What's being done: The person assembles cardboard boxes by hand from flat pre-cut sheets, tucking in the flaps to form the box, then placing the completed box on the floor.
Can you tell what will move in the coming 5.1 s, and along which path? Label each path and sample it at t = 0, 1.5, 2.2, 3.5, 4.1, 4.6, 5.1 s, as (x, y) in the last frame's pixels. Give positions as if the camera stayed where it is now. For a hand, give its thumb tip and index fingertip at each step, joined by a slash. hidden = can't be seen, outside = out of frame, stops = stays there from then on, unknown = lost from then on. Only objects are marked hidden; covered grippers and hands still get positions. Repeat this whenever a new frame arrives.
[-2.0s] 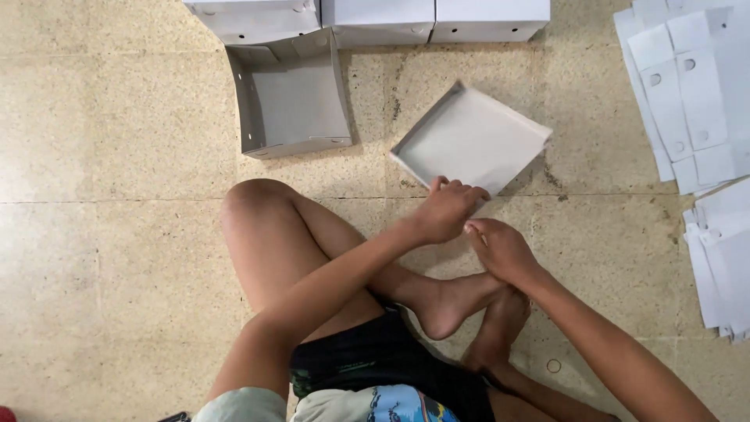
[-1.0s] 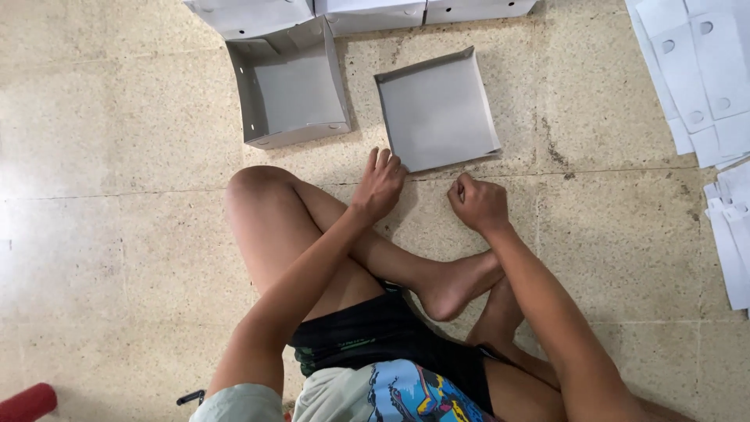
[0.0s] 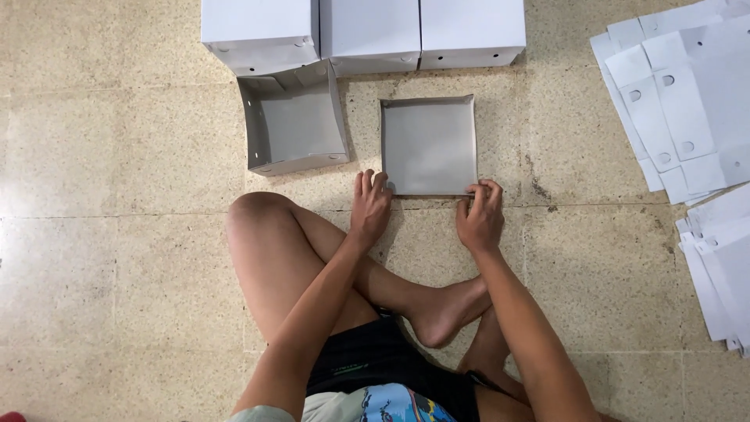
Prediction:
shallow cardboard box lid: (429, 147) (426, 146) (426, 151) (383, 152) (415, 199) (456, 181) (434, 188)
left hand: (388, 196)/(387, 195) (384, 198)/(393, 192) (403, 211)/(413, 196) (423, 188)/(437, 178) (448, 233)/(455, 228) (497, 216)/(506, 208) (477, 215)/(480, 203)
right hand: (468, 199)/(469, 192) (461, 198)/(462, 195) (459, 204)/(460, 199) (434, 182)/(438, 161) (459, 253)/(447, 203) (507, 227)/(517, 178) (494, 218)/(494, 201)

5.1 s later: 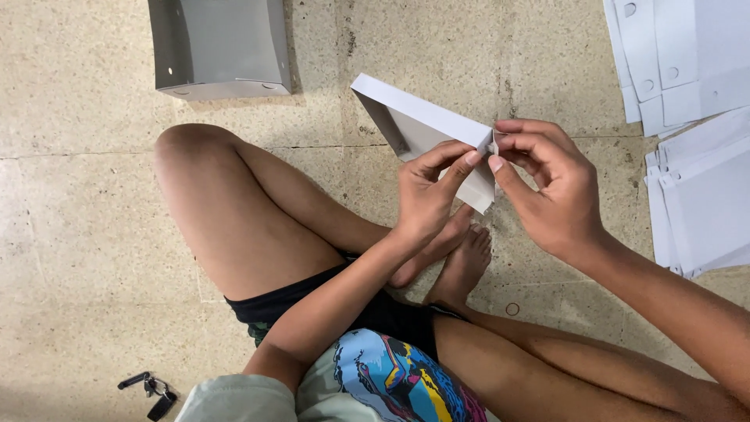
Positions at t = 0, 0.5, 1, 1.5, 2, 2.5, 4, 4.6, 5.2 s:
shallow cardboard box lid: (424, 130) (419, 137) (431, 130) (431, 152) (448, 155) (472, 167) (391, 103) (402, 82) (400, 78)
left hand: (474, 163)/(478, 149) (477, 162)/(478, 160) (465, 159)/(476, 160) (479, 171)/(480, 167) (484, 194)/(481, 199) (494, 217)/(493, 222) (404, 163)/(411, 130) (354, 139)/(349, 137) (352, 132)/(348, 134)
right hand: (497, 168)/(498, 148) (492, 162)/(492, 151) (487, 170)/(492, 157) (494, 179)/(491, 171) (507, 199)/(501, 187) (514, 225)/(502, 210) (504, 249)/(496, 234) (438, 146)/(442, 133) (443, 136)/(443, 134)

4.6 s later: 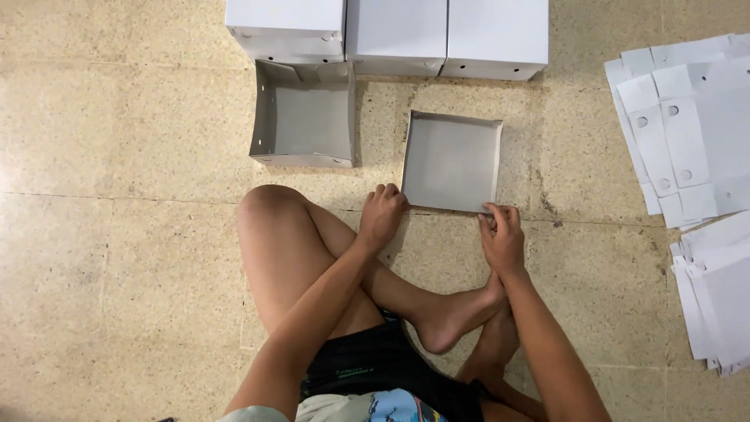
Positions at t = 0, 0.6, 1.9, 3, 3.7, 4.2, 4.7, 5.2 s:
shallow cardboard box lid: (452, 163) (452, 160) (447, 155) (435, 145) (415, 144) stops
left hand: (407, 206)/(403, 204) (405, 200)/(401, 202) (400, 197)/(398, 198) (429, 208)/(427, 204) (421, 202)/(425, 193) (425, 202)/(426, 198) (422, 202)/(424, 204) (424, 205)/(426, 205)
right hand: (482, 217)/(485, 206) (488, 209)/(487, 208) (480, 207)/(484, 204) (433, 202)/(459, 192) (439, 195)/(440, 197) (434, 202)/(430, 204) stops

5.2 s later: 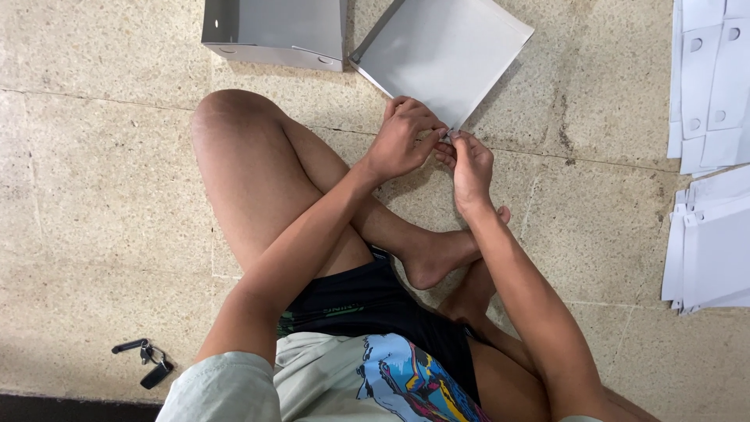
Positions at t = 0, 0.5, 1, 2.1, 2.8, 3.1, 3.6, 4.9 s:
shallow cardboard box lid: (443, 52) (440, 48) (437, 47) (451, 58) (461, 63) (470, 70) stops
left hand: (442, 133)/(443, 132) (438, 129)/(441, 133) (434, 134)/(434, 132) (446, 157)/(437, 153) (405, 135)/(412, 132) (402, 134)/(410, 134) (400, 132)/(410, 133) (407, 123)/(425, 113)
right hand: (454, 135)/(446, 137) (448, 137)/(446, 137) (439, 144)/(440, 135) (454, 130)/(450, 142) (514, 149)/(528, 115) (507, 140)/(509, 129) (503, 140)/(508, 139) (503, 144)/(501, 143)

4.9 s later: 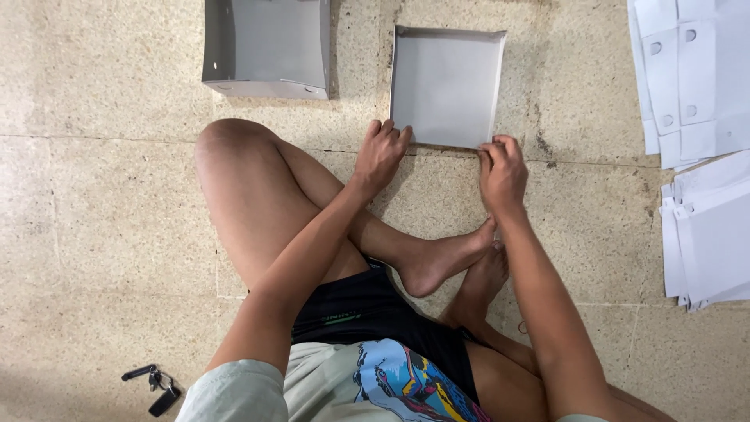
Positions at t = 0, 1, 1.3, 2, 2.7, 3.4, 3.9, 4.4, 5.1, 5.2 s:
left hand: (393, 140)/(407, 129) (393, 139)/(406, 133) (389, 144)/(402, 132) (389, 146)/(399, 138) (385, 148)/(398, 132) (385, 146)/(400, 129) (376, 146)/(390, 139) (389, 144)/(380, 116) stops
right hand: (483, 152)/(481, 151) (476, 155)/(478, 153) (473, 158)/(476, 155) (483, 153)/(483, 149) (484, 152)/(483, 153) (474, 152)/(478, 146) (471, 152)/(474, 152) (475, 150)/(488, 129) (468, 155)/(487, 133) (470, 156)/(497, 129)

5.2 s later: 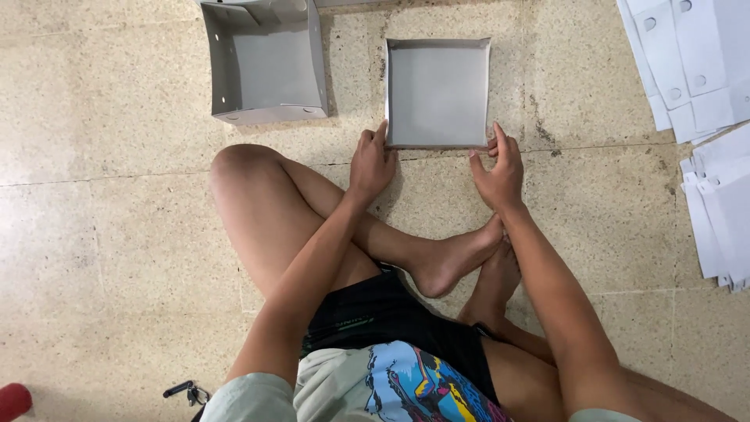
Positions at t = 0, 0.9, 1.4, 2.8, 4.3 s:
shallow cardboard box lid: (438, 94) (438, 86) (424, 90) (425, 115) (425, 120)
left hand: (393, 155)/(383, 123) (397, 146)/(396, 142) (398, 151)/(384, 121) (371, 162)/(368, 163) (370, 149)/(366, 150)
right hand: (473, 154)/(496, 125) (471, 152)/(494, 125) (481, 146)/(489, 136) (474, 164)/(475, 163) (476, 163)/(476, 168)

